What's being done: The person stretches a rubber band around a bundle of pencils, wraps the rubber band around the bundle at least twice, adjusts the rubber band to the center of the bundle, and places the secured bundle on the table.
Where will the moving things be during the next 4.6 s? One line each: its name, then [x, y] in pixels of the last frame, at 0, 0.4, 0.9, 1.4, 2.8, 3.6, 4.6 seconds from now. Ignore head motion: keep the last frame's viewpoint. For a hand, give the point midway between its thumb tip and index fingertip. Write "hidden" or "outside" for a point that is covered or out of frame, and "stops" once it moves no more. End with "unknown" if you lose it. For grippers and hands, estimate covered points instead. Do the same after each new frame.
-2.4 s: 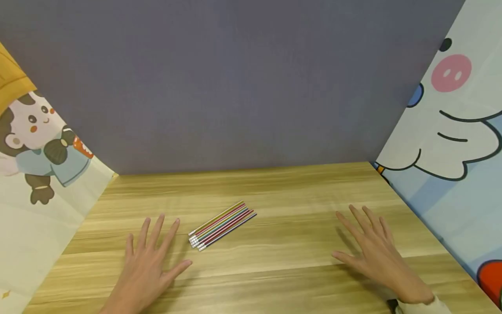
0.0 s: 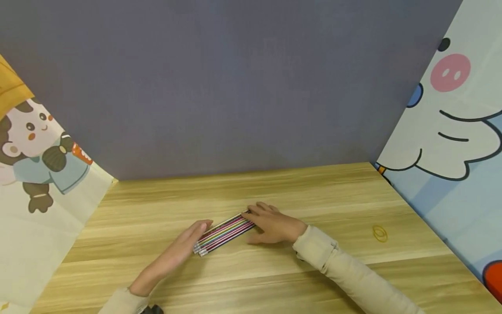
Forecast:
bundle of striped colorful pencils: [225, 234] [230, 237] [230, 237] [232, 236] [235, 240] [238, 242] [238, 245]
left hand: [208, 224] [199, 222] [185, 215] [192, 216] [196, 219] [202, 220] [206, 226]
right hand: [246, 229] [255, 236] [263, 201] [261, 203] [261, 208] [262, 211] [255, 213]

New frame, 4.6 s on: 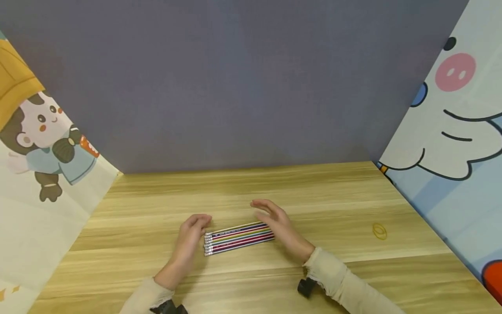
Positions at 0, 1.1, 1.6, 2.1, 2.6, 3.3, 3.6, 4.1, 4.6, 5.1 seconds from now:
bundle of striped colorful pencils: [239, 238] [241, 235] [242, 237] [242, 240] [245, 243] [246, 246] [244, 237] [247, 241] stops
left hand: [209, 219] [235, 240] [235, 245] [235, 246] [235, 250] [255, 258] [255, 247] [261, 248] [261, 243] [265, 243]
right hand: [256, 207] [254, 235] [257, 239] [261, 244] [261, 247] [263, 243] [258, 205] [253, 201] [253, 203] [253, 205]

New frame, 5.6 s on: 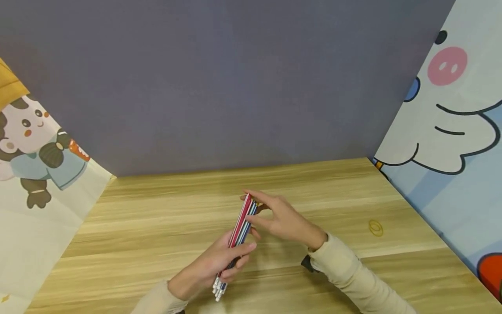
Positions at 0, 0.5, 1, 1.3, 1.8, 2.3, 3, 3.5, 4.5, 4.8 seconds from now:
bundle of striped colorful pencils: [235, 243] [240, 254] [243, 255] [243, 254] [243, 252] [237, 244] [237, 245] [238, 246] [241, 250] [242, 250]
yellow rubber band: [376, 228] [376, 228] [376, 228] [376, 228] [376, 228] [376, 228] [372, 228] [376, 213] [348, 229] [339, 224]
left hand: [258, 242] [263, 257] [265, 261] [264, 258] [260, 255] [252, 244] [254, 241] [255, 243] [258, 248] [258, 248]
right hand: [245, 206] [241, 213] [239, 217] [250, 226] [253, 209] [299, 208] [382, 237] [385, 212] [350, 217] [348, 216]

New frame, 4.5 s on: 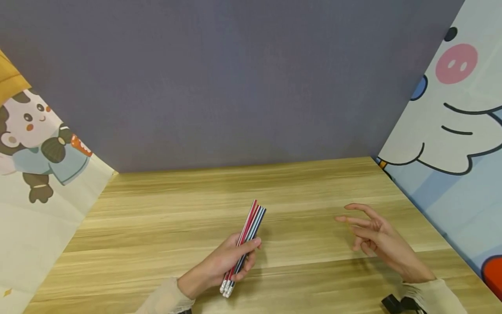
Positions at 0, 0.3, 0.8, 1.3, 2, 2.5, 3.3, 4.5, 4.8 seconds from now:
bundle of striped colorful pencils: [243, 248] [244, 248] [244, 249] [245, 251] [248, 258] [247, 256] [231, 230] [229, 250] [225, 242]
yellow rubber band: [352, 229] [343, 224] [349, 238] [310, 232] [268, 220] [267, 224] [253, 208] [254, 214] [254, 216]
left hand: [261, 247] [261, 246] [261, 247] [262, 250] [267, 261] [265, 260] [248, 230] [244, 249] [242, 241]
right hand: [354, 217] [352, 216] [344, 223] [316, 232] [265, 226] [268, 234] [268, 217] [261, 240] [261, 222]

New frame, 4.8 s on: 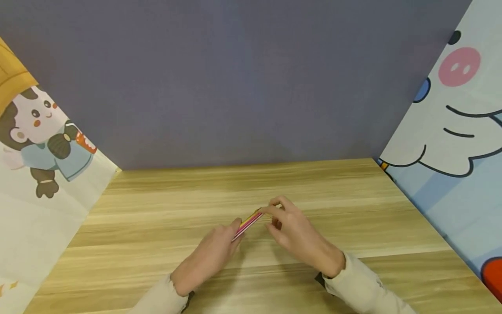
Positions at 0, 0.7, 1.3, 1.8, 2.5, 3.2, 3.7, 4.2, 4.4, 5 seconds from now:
bundle of striped colorful pencils: [228, 240] [241, 236] [237, 232] [238, 231] [239, 237] [239, 251] [234, 248] [237, 243] [254, 238] [262, 243]
yellow rubber band: [260, 214] [260, 211] [259, 209] [258, 210] [265, 217] [276, 232] [270, 232] [263, 232] [284, 232] [289, 241]
left hand: [245, 239] [261, 229] [255, 231] [256, 229] [254, 240] [247, 254] [237, 245] [247, 249] [246, 249] [240, 225]
right hand: [265, 221] [262, 226] [263, 221] [264, 219] [268, 233] [266, 251] [265, 240] [269, 234] [286, 234] [290, 242]

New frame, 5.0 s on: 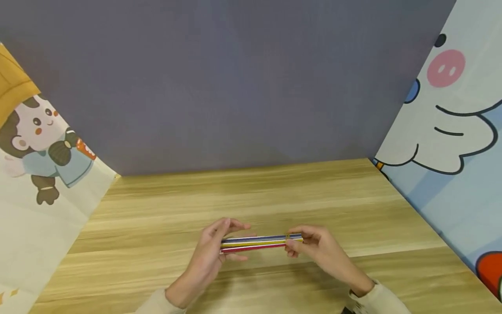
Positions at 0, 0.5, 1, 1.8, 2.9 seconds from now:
bundle of striped colorful pencils: [261, 242] [260, 240] [265, 246] [273, 261] [269, 229]
yellow rubber band: [287, 240] [284, 239] [284, 246] [284, 261] [274, 229]
left hand: [239, 226] [238, 223] [243, 230] [254, 240] [256, 233]
right hand: [289, 242] [291, 245] [290, 250] [282, 263] [290, 237]

